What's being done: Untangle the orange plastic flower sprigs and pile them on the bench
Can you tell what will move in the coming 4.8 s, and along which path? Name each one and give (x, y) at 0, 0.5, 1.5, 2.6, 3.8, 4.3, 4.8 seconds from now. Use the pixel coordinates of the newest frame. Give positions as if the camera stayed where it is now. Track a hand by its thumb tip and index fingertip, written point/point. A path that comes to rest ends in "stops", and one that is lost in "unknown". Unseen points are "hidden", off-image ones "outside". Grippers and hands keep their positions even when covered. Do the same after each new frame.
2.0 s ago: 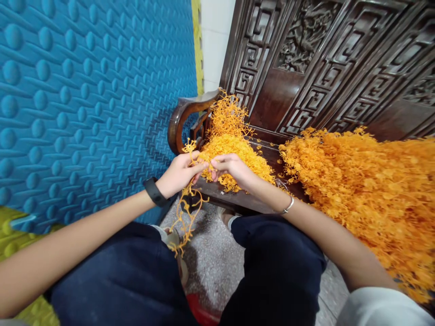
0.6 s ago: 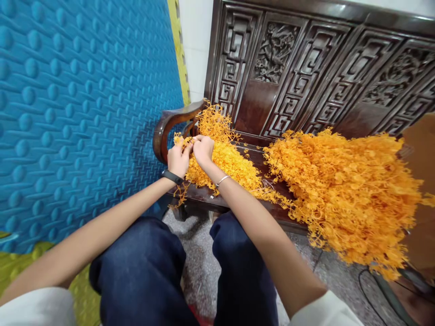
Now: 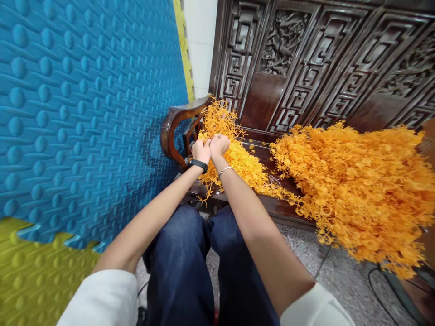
orange plastic branching sprig: (206, 181) (208, 186) (208, 188) (205, 182) (189, 189) (192, 192) (198, 192)
left hand: (209, 140)/(210, 147) (206, 139)/(206, 147) (217, 160)/(213, 172) (213, 130)/(207, 144) (198, 174)/(194, 186) (201, 161)/(197, 172) (212, 145)/(208, 158)
right hand: (216, 135)/(211, 137) (229, 135)/(224, 132) (225, 151)/(221, 152) (216, 123)/(217, 127) (195, 169)/(194, 165) (199, 157)/(199, 155) (215, 125)/(211, 127)

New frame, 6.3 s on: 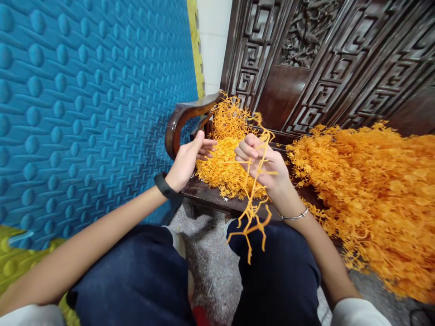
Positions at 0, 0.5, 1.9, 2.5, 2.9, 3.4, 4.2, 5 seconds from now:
orange plastic branching sprig: (255, 192) (305, 172) (227, 104) hidden hidden hidden hidden hidden
left hand: (204, 129)/(218, 144) (263, 179)/(261, 176) (225, 102)/(224, 103) (247, 99)/(238, 77) (280, 155)/(280, 145) (294, 195)/(290, 182) (288, 201)/(285, 187) (276, 188)/(275, 189)
right hand: (247, 149)/(254, 151) (292, 138)/(303, 142) (275, 197)/(269, 200) (274, 197)/(268, 199) (289, 195)/(284, 196) (318, 149)/(319, 153) (296, 174)/(298, 162) (292, 188)/(284, 185)

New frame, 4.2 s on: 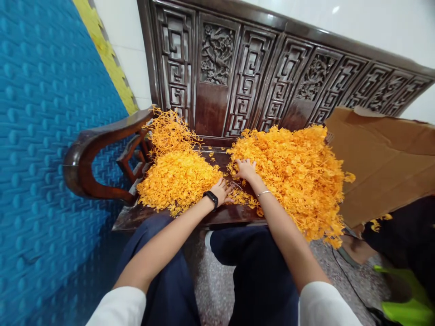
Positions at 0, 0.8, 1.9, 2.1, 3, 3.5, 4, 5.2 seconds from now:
pale pink tie string: (235, 186) hidden (237, 186) (237, 185) (265, 145) (239, 166) (254, 178) (257, 178)
left hand: (234, 201)/(231, 188) (223, 192)/(223, 192) (233, 198)/(233, 188) (233, 191)/(232, 185) (249, 204)/(253, 199) (228, 197)/(228, 195) (223, 192)/(221, 189) unknown
right hand: (237, 175)/(236, 164) (235, 188)/(229, 187) (242, 185)/(241, 188) (242, 183)/(241, 188) (264, 156)/(262, 156) (244, 172)/(245, 174) (247, 191)/(244, 190) (209, 150)/(214, 146)

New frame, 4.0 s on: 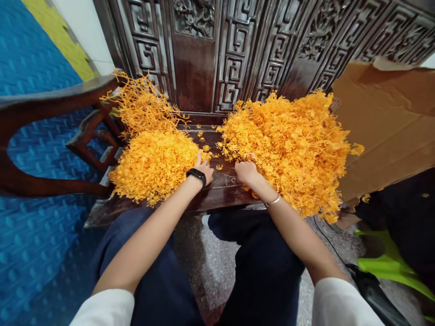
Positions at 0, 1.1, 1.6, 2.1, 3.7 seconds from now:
right hand: (239, 173)/(236, 171) (196, 129)/(202, 125) (188, 134)/(191, 136) (194, 143)/(196, 144) (177, 150)/(179, 141)

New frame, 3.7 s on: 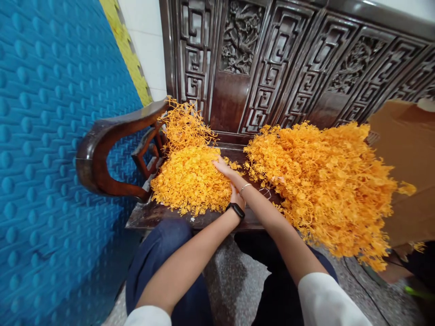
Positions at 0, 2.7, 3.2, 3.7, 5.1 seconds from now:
right hand: (207, 164)/(209, 156) (195, 161)/(196, 155) (211, 150)/(209, 149) (212, 155)/(216, 143) (325, 134)/(331, 134)

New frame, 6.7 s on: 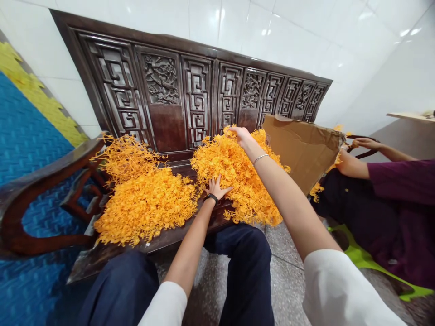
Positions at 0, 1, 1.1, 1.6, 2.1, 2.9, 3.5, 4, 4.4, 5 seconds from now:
orange plastic flower sprig: (230, 138) (232, 119) (231, 119) hidden hidden hidden hidden hidden hidden hidden
orange plastic flower sprig: hidden hidden hidden hidden hidden hidden (267, 207) (260, 205) (257, 203) (259, 207)
left hand: (233, 187)/(220, 175) (230, 187)/(218, 178) (230, 187)/(218, 178) (227, 186)/(214, 176) (235, 190)/(230, 187) (246, 201)/(246, 182) (247, 203)/(244, 184) stops
right hand: (229, 129)/(230, 129) (234, 106)/(238, 109) (233, 108)/(236, 110) (241, 167)/(242, 151) (253, 170)/(255, 173) (267, 158)/(266, 163) (271, 207)/(273, 211) (260, 193)/(255, 205) (260, 205)/(254, 216) (256, 217)/(249, 228)

